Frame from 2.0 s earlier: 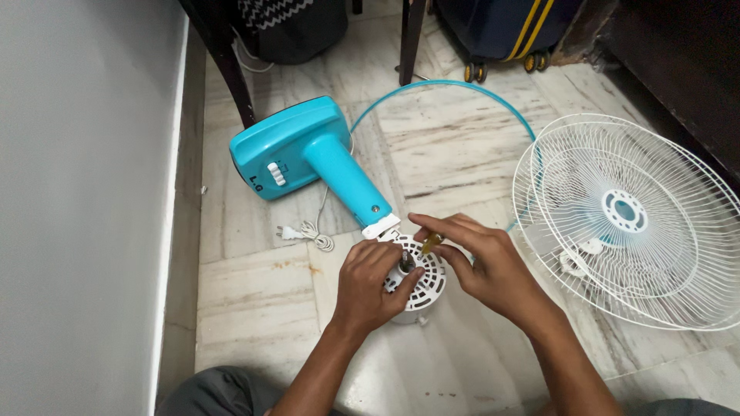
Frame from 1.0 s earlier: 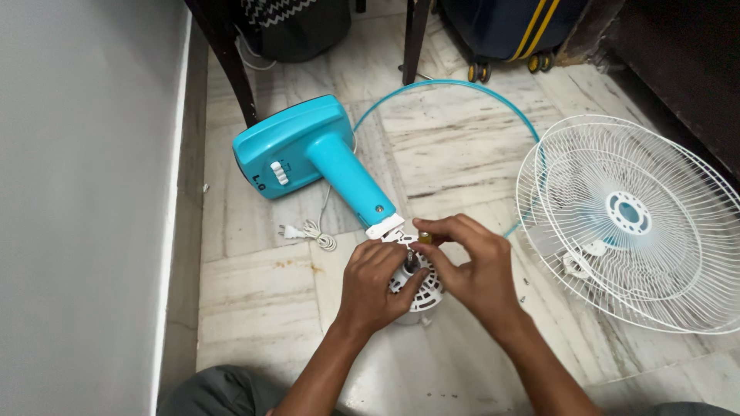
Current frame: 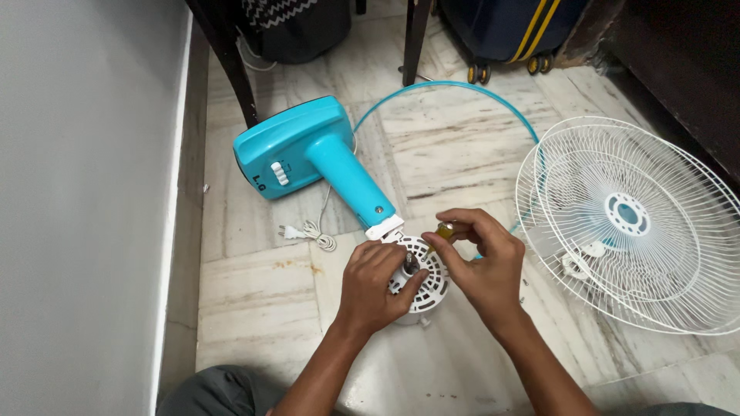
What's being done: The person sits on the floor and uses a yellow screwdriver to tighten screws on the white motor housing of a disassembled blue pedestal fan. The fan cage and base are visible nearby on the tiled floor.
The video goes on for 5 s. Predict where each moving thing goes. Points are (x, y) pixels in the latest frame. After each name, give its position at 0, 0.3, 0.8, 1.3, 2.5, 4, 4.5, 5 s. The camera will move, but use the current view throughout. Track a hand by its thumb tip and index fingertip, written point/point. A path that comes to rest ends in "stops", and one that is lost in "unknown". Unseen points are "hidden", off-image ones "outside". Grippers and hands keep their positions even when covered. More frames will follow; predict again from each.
yellow screwdriver: (441, 235) (427, 249) (436, 238) (442, 239) (445, 241) (442, 245) (445, 238) (451, 242)
right hand: (430, 237)/(444, 215) (428, 260)/(414, 236) (438, 243)/(427, 215) (429, 247)/(437, 222) (446, 241)/(444, 214) (448, 253)/(428, 222) (434, 246)/(436, 209) (438, 256)/(443, 222)

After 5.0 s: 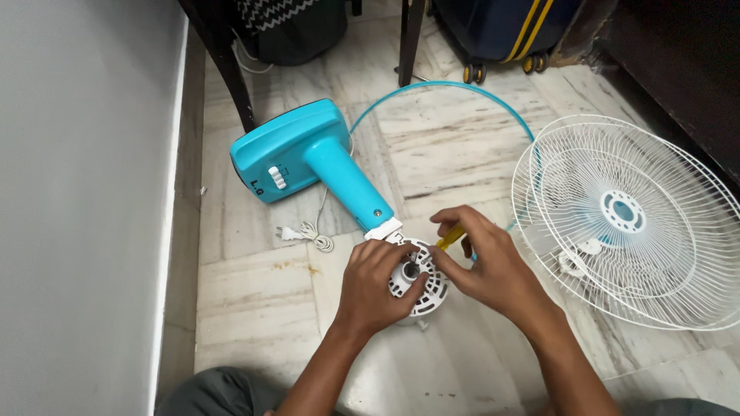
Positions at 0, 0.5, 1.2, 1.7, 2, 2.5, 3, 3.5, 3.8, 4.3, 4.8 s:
yellow screwdriver: (446, 240) (461, 240) (462, 240) (461, 243) (459, 245) (457, 246) (473, 251) (445, 263) (446, 258) (448, 251) (488, 268)
left hand: (424, 274)/(412, 249) (421, 277)/(409, 263) (419, 274)/(410, 263) (418, 275)/(410, 263) (419, 274)/(411, 263) (420, 274)/(414, 260) (417, 275)/(411, 257) (422, 288)/(407, 252) (423, 288)/(407, 251) (420, 287)/(406, 252) (418, 292)/(407, 255)
right hand: (433, 254)/(438, 220) (456, 231)/(471, 217) (456, 233)/(468, 219) (457, 234)/(463, 222) (454, 236)/(462, 226) (454, 237)/(461, 230) (478, 231)/(479, 215) (426, 274)/(425, 254) (424, 267)/(425, 259) (428, 256)/(432, 248) (489, 269)/(494, 269)

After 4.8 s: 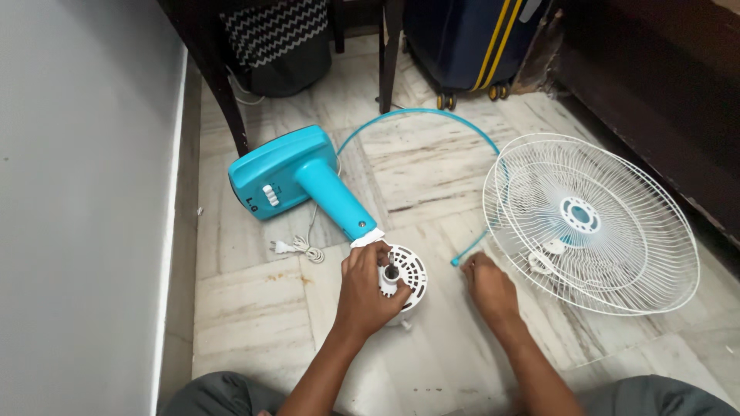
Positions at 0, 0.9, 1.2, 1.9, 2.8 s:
yellow screwdriver: (462, 264) (514, 286) (506, 284) (492, 275) (466, 256)
left hand: (400, 285)/(389, 253) (398, 280)/(385, 247) (398, 282)/(385, 246) (412, 293)/(387, 242) (413, 305)/(387, 253)
right hand: (465, 268)/(470, 268) (494, 296)/(505, 290) (495, 290)/(499, 286) (469, 268)/(475, 266) (478, 259)/(477, 258)

